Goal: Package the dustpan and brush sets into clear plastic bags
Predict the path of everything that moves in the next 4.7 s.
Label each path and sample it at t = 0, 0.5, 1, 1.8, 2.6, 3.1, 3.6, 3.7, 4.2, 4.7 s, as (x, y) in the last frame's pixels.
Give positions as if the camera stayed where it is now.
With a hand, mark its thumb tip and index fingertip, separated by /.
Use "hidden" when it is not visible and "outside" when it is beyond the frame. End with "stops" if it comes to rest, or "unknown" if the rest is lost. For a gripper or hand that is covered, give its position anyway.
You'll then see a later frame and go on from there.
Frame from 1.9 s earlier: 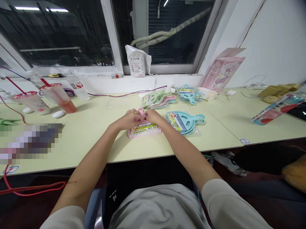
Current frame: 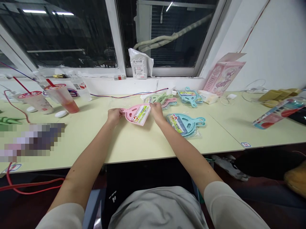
pink dustpan and brush set: (136, 114) (138, 112) (142, 109) (146, 108) (142, 114) (142, 114) (141, 114) (141, 113) (139, 113) (139, 112)
clear plastic bag: (120, 104) (120, 104) (120, 104) (119, 116) (110, 116) (110, 116) (109, 116) (111, 116) (127, 117) (133, 113)
left hand: (123, 111)/(124, 109) (123, 108)/(124, 107) (120, 114)/(120, 112) (135, 117)/(129, 115) (128, 115)/(123, 114) (124, 118)/(124, 114) (121, 113)/(123, 113) (123, 112)/(125, 113) (131, 113)/(132, 113) (126, 106)/(127, 107)
right hand: (151, 103)/(152, 102) (149, 108)/(144, 108) (151, 109)/(148, 106) (153, 107)/(150, 104) (149, 113)/(146, 111) (148, 113)/(147, 110) (146, 111)/(145, 109) stops

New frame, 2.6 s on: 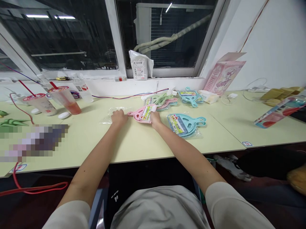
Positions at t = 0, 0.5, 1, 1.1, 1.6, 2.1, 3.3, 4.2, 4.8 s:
pink dustpan and brush set: (142, 114) (143, 115) (142, 114) (142, 114) (140, 114) (140, 113) (138, 110) (136, 115) (140, 128)
clear plastic bag: (112, 116) (112, 116) (111, 117) (112, 117) (128, 118) (134, 114) (137, 110) (137, 116) (141, 129)
left hand: (129, 115)/(124, 115) (125, 119)/(125, 115) (122, 113)/(124, 114) (124, 113)/(126, 114) (132, 114)/(133, 114) (127, 107)/(128, 108) (123, 110)/(124, 108) (122, 116)/(123, 115) (131, 112)/(130, 112)

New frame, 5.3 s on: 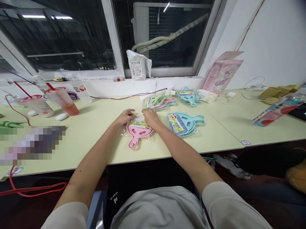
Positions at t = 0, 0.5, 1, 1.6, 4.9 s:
left hand: (135, 118)/(136, 112) (129, 114)/(131, 114) (126, 120)/(129, 122) (132, 119)/(128, 121) (127, 120)/(125, 121)
right hand: (146, 115)/(142, 113) (151, 117)/(147, 116) (149, 120)/(145, 120) (146, 119)/(147, 119) (149, 116)/(152, 114)

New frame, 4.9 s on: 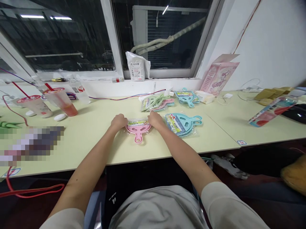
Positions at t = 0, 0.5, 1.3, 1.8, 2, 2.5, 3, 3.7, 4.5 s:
pink dustpan and brush set: (138, 128) (135, 128) (152, 130) (180, 120) (179, 120) (179, 121) (170, 119) (159, 116) (159, 116)
clear plastic bag: (138, 129) (135, 129) (152, 132) (180, 121) (179, 122) (179, 123) (170, 120) (159, 117) (159, 117)
stack of bagged blue dustpan sets: (182, 124) (182, 124) (182, 124) (182, 124) (182, 124) (183, 131) (170, 128) (161, 125) (161, 125)
left hand: (126, 121)/(124, 121) (117, 112)/(115, 116) (121, 114)/(123, 118) (121, 114)/(123, 118) (120, 114)/(123, 118) (120, 114)/(122, 118) (120, 114)/(122, 118) (127, 114)/(125, 116) (134, 114)/(134, 117)
right hand: (148, 117)/(151, 115) (133, 128)/(141, 122) (165, 123)/(160, 125) (199, 119)/(191, 117) (197, 124)/(190, 115) (196, 126)/(194, 122) unknown

